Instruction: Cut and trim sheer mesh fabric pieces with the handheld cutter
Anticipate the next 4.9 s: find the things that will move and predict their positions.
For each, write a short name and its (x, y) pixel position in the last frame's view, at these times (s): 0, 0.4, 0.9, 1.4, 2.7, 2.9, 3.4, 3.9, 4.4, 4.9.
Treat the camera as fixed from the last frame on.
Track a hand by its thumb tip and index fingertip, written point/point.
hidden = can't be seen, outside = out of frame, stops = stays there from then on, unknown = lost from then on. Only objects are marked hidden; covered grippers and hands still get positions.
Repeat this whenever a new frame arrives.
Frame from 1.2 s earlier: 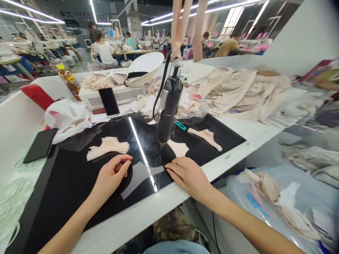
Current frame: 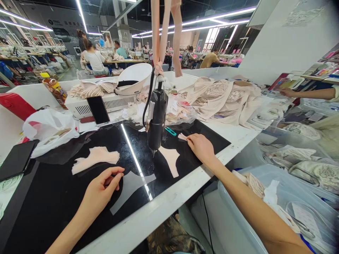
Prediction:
sheer mesh fabric piece: hidden hidden hidden (196, 137) (209, 137) (206, 135) (201, 124) (203, 120) (199, 119) (198, 124)
sheer mesh fabric piece: hidden hidden hidden hidden (200, 155) (197, 161) (193, 148) (190, 142) (194, 147) (190, 159)
left hand: (124, 173)/(122, 172) (124, 173)/(122, 172) (124, 174)/(123, 172) (123, 174)/(122, 172) (153, 185)/(159, 183) (148, 185)/(154, 183) (139, 189)/(147, 186) (136, 189)/(144, 185) (135, 188)/(142, 184) (184, 169)/(179, 145)

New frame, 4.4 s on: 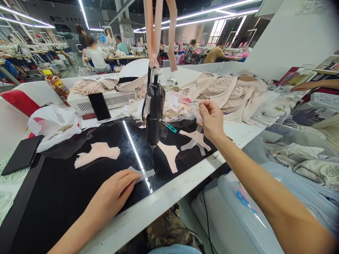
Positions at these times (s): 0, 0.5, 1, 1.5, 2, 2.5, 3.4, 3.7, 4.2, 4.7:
sheer mesh fabric piece: (200, 115) (196, 119) (200, 137) (166, 173) (156, 176) (141, 185) (134, 180) (136, 182) (124, 196) (131, 203)
sheer mesh fabric piece: (193, 143) (188, 154) (154, 173) (135, 139) (134, 143) stops
left hand: (134, 181)/(142, 178) (182, 165)/(178, 141) (151, 169)/(151, 175) (138, 137)/(138, 142) (136, 166)/(137, 177) (138, 182)/(137, 180) (118, 176)/(115, 188) (115, 174)/(112, 187) (115, 185)/(114, 192) (122, 212)/(123, 215)
right hand: (200, 102)/(200, 105) (197, 104)/(199, 108) (199, 121)/(198, 123) (164, 164)/(163, 168) (153, 168)/(152, 171) (141, 177)/(140, 180) (150, 178)/(161, 184) (151, 184)/(165, 189) (154, 206)/(157, 208) (141, 193)/(138, 196)

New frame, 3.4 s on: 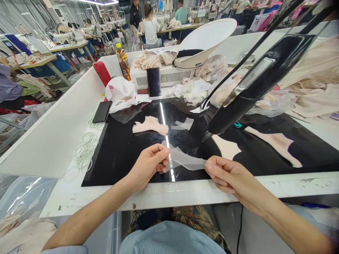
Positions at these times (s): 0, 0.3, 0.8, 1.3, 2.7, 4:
sheer mesh fabric piece: (185, 159) (187, 162) (182, 170) (186, 179) (178, 157) (177, 158)
left hand: (173, 149)/(166, 159) (170, 147)/(163, 157) (174, 157)/(170, 162) (183, 184)/(182, 185) (173, 158)/(170, 162) (173, 161)/(169, 166)
right hand: (204, 164)/(212, 174) (204, 170)/(216, 181) (206, 192)/(204, 194) (195, 174)/(186, 175) (188, 156)/(181, 152) (186, 157)/(181, 154)

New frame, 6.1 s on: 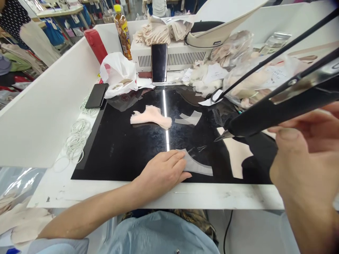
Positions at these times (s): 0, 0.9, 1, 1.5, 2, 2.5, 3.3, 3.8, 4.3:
black handheld hot cutter: (291, 97) (284, 84) (284, 83) (284, 82) (273, 85) (274, 82) (327, 90) hidden hidden
left hand: (192, 177)/(185, 164) (190, 178)/(183, 165) (190, 178)/(183, 165) (190, 178)/(183, 165) (191, 178)/(184, 165) (191, 177)/(184, 164) (185, 171)/(181, 159) (181, 165)/(183, 163) (198, 166)/(192, 169)

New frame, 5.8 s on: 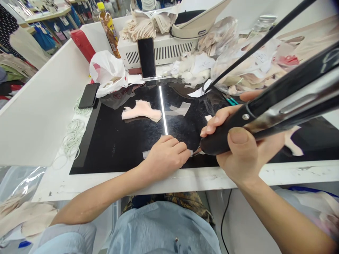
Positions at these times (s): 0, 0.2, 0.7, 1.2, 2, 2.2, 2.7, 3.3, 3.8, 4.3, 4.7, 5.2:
black handheld hot cutter: (289, 99) (285, 98) (288, 96) (280, 96) (289, 106) (291, 103) (228, 104) (170, 103) (164, 101) (164, 103) (158, 102) (161, 106)
left hand: (188, 153)/(183, 156) (188, 153)/(184, 156) (187, 152)/(183, 157) (186, 153)/(183, 157) (188, 157)/(187, 157) (186, 160)/(187, 158) (147, 158)/(147, 149) (148, 157)/(147, 154) (148, 158)/(149, 155) (144, 165)/(150, 158) (145, 165)/(150, 159) (144, 163)/(147, 157)
right hand: (225, 132)/(245, 101) (220, 133)/(246, 99) (232, 123)/(256, 91) (222, 123)/(248, 94) (222, 137)/(248, 104) (222, 133)/(246, 101) (191, 125)/(219, 95) (138, 126)/(159, 97) (131, 130)/(149, 103) (134, 129)/(148, 105) (128, 132)/(147, 104) (133, 128)/(146, 104)

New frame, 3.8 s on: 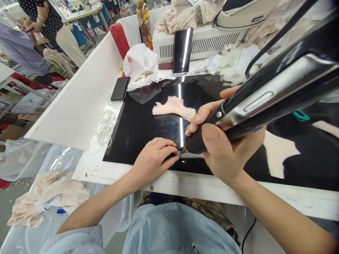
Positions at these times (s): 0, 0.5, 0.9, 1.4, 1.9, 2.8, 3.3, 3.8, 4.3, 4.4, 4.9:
black handheld hot cutter: (270, 92) (266, 95) (260, 93) (263, 98) (261, 97) (318, 78) (290, 78) (282, 82) (288, 88) (290, 92) (290, 107)
left hand: (178, 157)/(178, 153) (173, 163)/(179, 157) (174, 163)/(179, 157) (173, 161)/(177, 155) (173, 160)/(179, 154) (186, 159)/(200, 143) (189, 169)/(200, 140) (189, 172)/(201, 140) (189, 174)/(201, 139) (189, 174)/(201, 139) (188, 173)/(198, 144)
right hand: (198, 125)/(226, 95) (198, 125)/(226, 97) (196, 127)/(222, 97) (199, 123)/(222, 97) (197, 128)/(219, 102) (235, 108)/(272, 75) (224, 104)/(256, 78) (221, 105)/(252, 81) (221, 116)/(249, 90) (220, 121)/(247, 92) (216, 136)/(238, 102)

